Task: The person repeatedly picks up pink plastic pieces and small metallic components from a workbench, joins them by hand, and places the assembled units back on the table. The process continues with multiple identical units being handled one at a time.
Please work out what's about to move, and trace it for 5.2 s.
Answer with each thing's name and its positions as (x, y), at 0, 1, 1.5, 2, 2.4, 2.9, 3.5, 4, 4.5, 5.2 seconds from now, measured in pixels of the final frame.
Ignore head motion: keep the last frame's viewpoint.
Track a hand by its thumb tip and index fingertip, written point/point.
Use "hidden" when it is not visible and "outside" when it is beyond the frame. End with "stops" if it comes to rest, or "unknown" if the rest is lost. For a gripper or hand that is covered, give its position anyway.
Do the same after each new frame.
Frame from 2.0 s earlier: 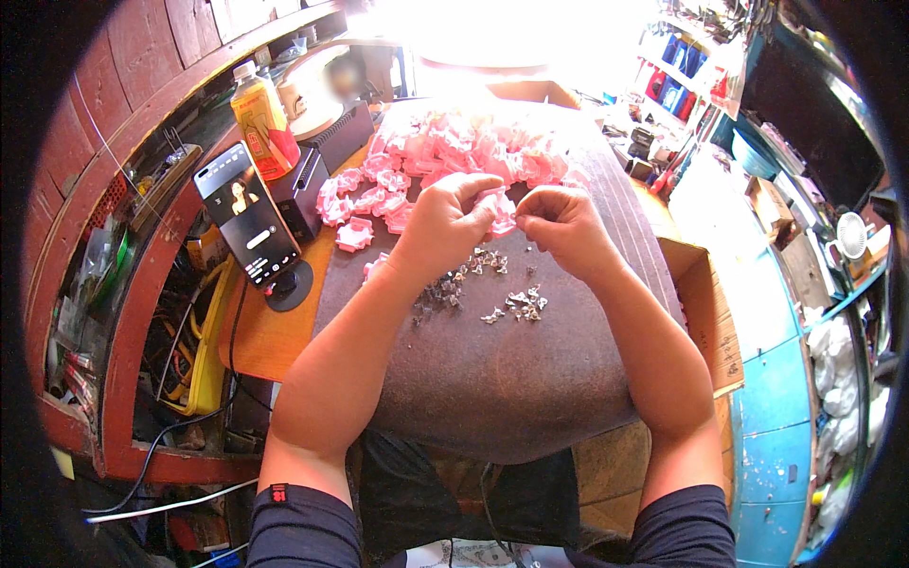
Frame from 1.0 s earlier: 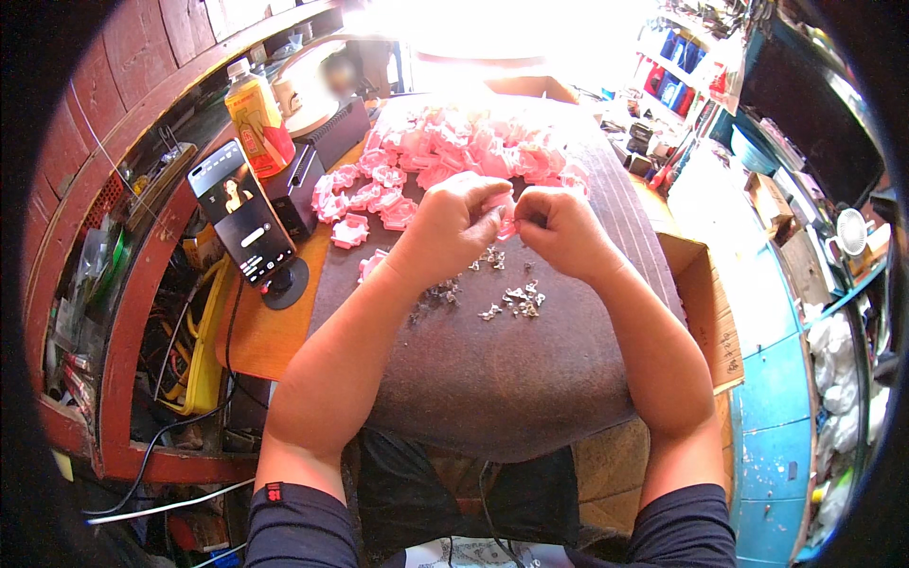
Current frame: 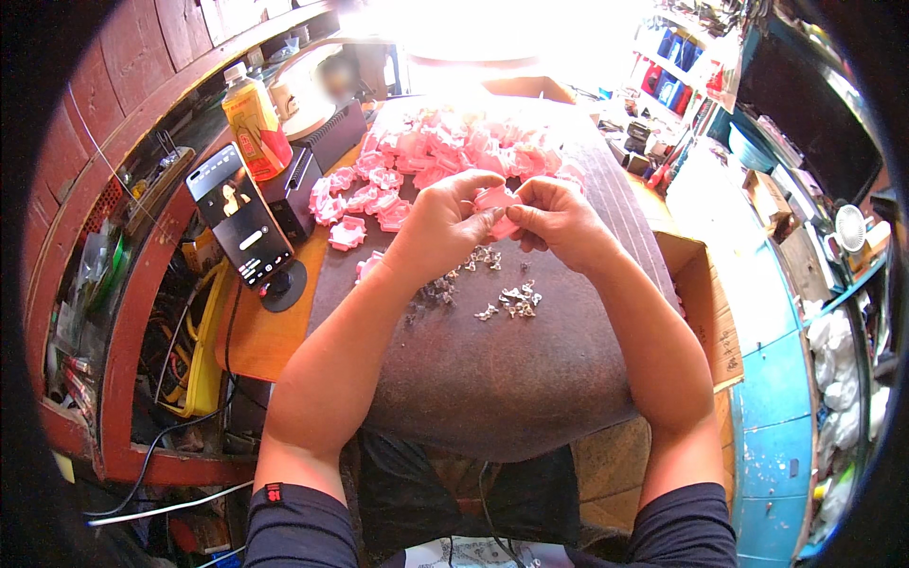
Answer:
pink plastic piece: (497, 209) (489, 206) (594, 130) hidden hidden hidden hidden hidden hidden hidden
pink plastic piece: (393, 216) (393, 216) (393, 216) (407, 210) (453, 207) (483, 222) (485, 233) (488, 240) (490, 227) (488, 225)
left hand: (499, 210)/(501, 180) (489, 219)/(492, 190) (418, 168)/(415, 160) (404, 226)/(398, 193) (452, 219)/(441, 211) (488, 208)/(486, 201) (488, 213)/(489, 217) (493, 218)/(492, 217) (495, 214)/(492, 204) (498, 220)/(491, 204)
right hand: (504, 206)/(509, 212) (497, 213)/(500, 217) (608, 142)/(574, 136) (526, 205)/(514, 198) (526, 236)/(532, 227) (527, 216)/(530, 216) (507, 231)/(510, 227) (507, 231)/(517, 228) (497, 212)/(500, 219) (497, 214)/(498, 219)

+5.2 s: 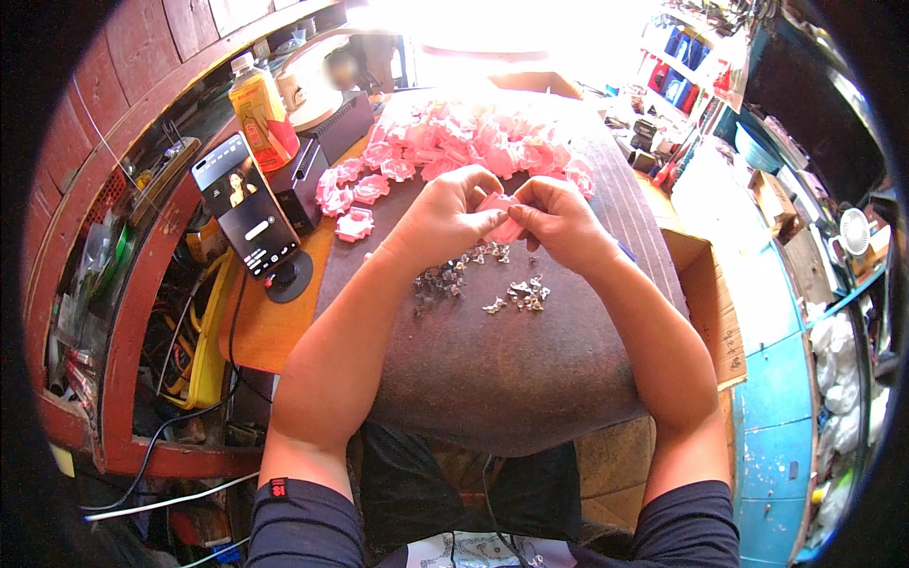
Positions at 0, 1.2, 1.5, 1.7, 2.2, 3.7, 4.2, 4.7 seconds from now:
pink plastic piece: (500, 217) (504, 208) (489, 189) (486, 187) (494, 248) (502, 217) (502, 220) (496, 205)
left hand: (507, 213)/(501, 197) (507, 211)/(507, 187) (495, 186)/(491, 162) (480, 174)/(478, 161) (514, 235)/(508, 227) (498, 200)/(502, 185) (502, 207)/(504, 195) (489, 189)/(498, 179)
right hand: (507, 207)/(507, 212) (508, 215)/(506, 213) (517, 221)/(527, 220) (537, 263)/(543, 252) (520, 222)/(521, 217) (513, 222)/(514, 221) stops

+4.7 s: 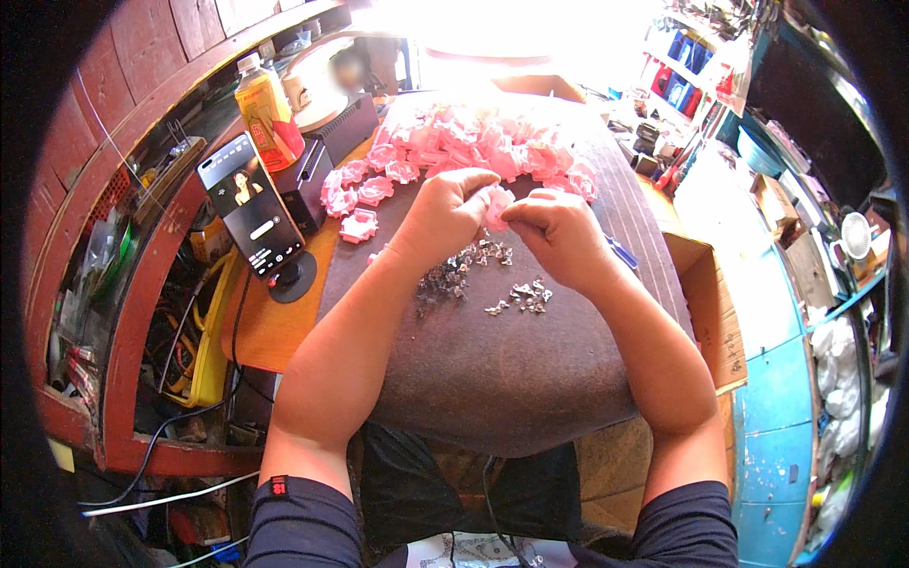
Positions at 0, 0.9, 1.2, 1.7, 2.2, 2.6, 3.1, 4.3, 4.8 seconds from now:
pink plastic piece: (497, 207) (507, 190) (505, 188) (630, 113) hidden hidden hidden hidden hidden
pink plastic piece: hidden hidden hidden (452, 211) (448, 169) (460, 177) (478, 186) (494, 240) (489, 211)
left hand: (491, 192)/(500, 182) (509, 201)/(512, 165) (505, 198)/(504, 163) (453, 174)/(439, 162) (449, 161)/(446, 173) (477, 173)/(467, 170) (491, 179)/(482, 173) (505, 222)/(501, 214) (496, 198)/(494, 188)
right hand: (513, 226)/(511, 223) (515, 201)/(514, 213) (517, 196)/(516, 208) (648, 130)/(612, 115) (519, 221)/(515, 211) (514, 251)/(515, 246) (519, 203)/(518, 208) (515, 210)/(515, 212) (524, 205)/(525, 202)

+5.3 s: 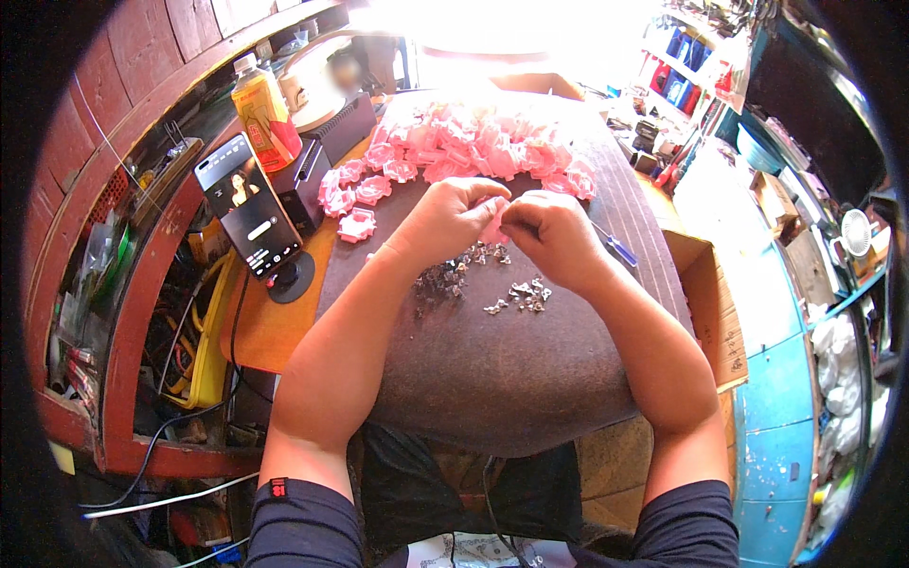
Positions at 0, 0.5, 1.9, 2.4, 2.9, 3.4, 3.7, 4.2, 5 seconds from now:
pink plastic piece: (494, 222) (494, 223) (505, 191) (492, 183) (490, 191) (497, 242) (495, 244) (506, 211) (506, 214)
left hand: (499, 203)/(504, 199) (502, 204)/(506, 206) (506, 198)/(504, 167) (490, 187)/(487, 156) (481, 196)/(485, 162) (509, 223)/(508, 214) (506, 221)/(508, 211) (496, 196)/(500, 186) (498, 201)/(501, 183)
right hand: (506, 228)/(514, 227) (504, 234)/(512, 229) (515, 205)/(512, 207) (516, 208)/(520, 216) (524, 285)/(527, 275) (519, 213)/(517, 214) (519, 214)/(518, 216) (519, 211)/(518, 211) (516, 218)/(524, 219)

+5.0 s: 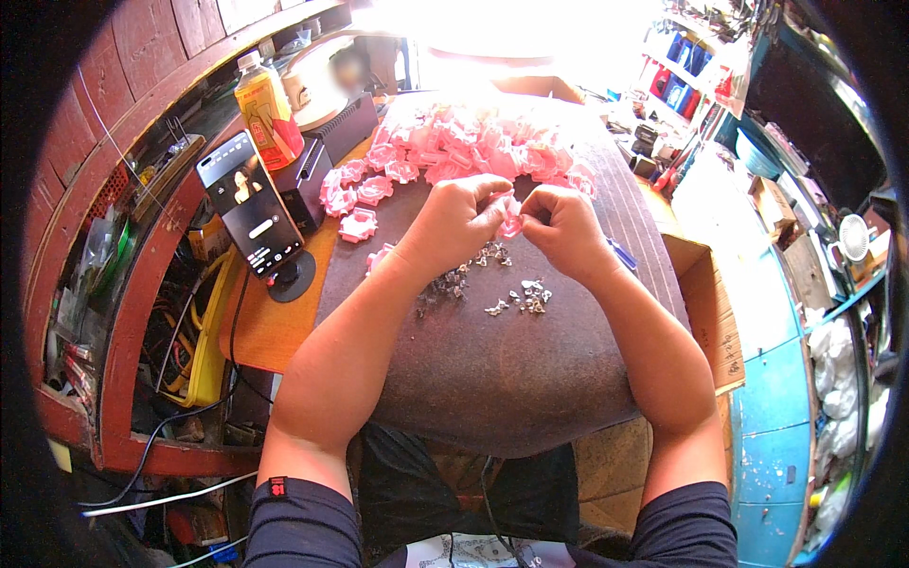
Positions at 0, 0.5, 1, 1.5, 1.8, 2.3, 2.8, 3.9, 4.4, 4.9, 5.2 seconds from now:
pink plastic piece: (508, 216) (507, 222) (504, 207) (497, 205) (501, 200) (609, 128) hidden hidden hidden hidden hidden
pink plastic piece: (378, 258) (378, 258) (378, 258) (378, 258) (378, 258) (378, 258) (378, 258) (493, 243) (495, 247) (498, 247) (500, 231)
left hand: (500, 203)/(504, 185) (502, 207)/(507, 190) (501, 206)/(504, 182) (494, 213)/(501, 183) (505, 207)/(505, 183) (412, 147)/(409, 141) (396, 264)/(382, 232) (510, 231)/(505, 215) (510, 224)/(504, 219) (510, 222)/(507, 217) (501, 209)/(505, 205)
right hand: (518, 220)/(526, 221) (523, 225)/(527, 223) (515, 205)/(513, 214) (511, 204)/(508, 211) (511, 208)/(510, 210) (607, 151)/(589, 136) (524, 217)/(519, 204) (524, 208)/(526, 218) (518, 212)/(521, 222) (516, 210)/(516, 216) (522, 204)/(521, 207)

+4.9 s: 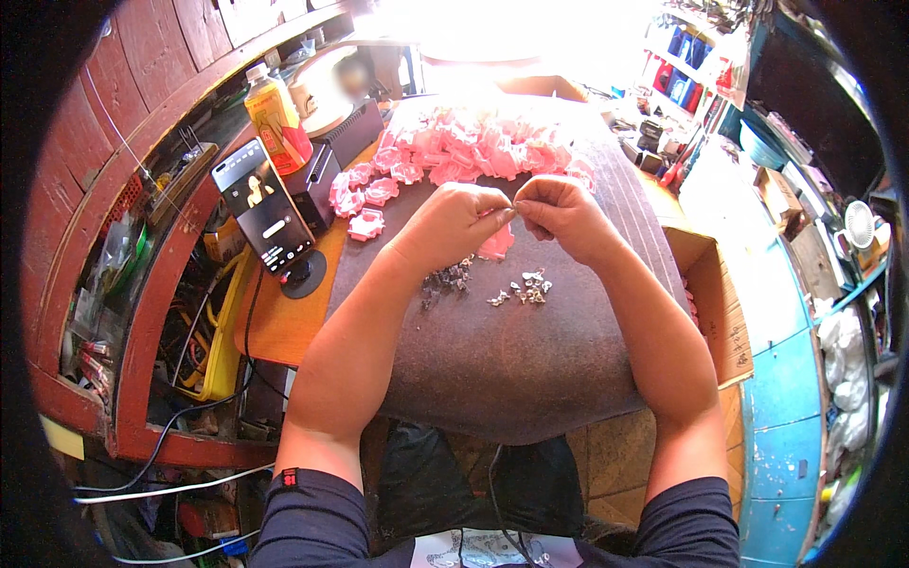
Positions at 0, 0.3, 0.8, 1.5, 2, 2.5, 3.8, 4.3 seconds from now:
pink plastic piece: (496, 240) (497, 225) (501, 213) (501, 209) (499, 198) (506, 188) (486, 188) (494, 239)
left hand: (509, 217)/(506, 212) (500, 205)/(504, 201) (499, 199)/(507, 190) (501, 195)/(505, 188) (494, 185)/(499, 174) (502, 197)/(501, 162) (482, 192)/(487, 166) (514, 228)/(509, 222)
right hand: (514, 206)/(515, 211) (521, 200)/(520, 203) (511, 219)/(509, 216) (506, 217)/(510, 215) (515, 199)/(519, 200) (511, 197)/(513, 208) (517, 245)/(520, 242) (516, 208)/(520, 223)

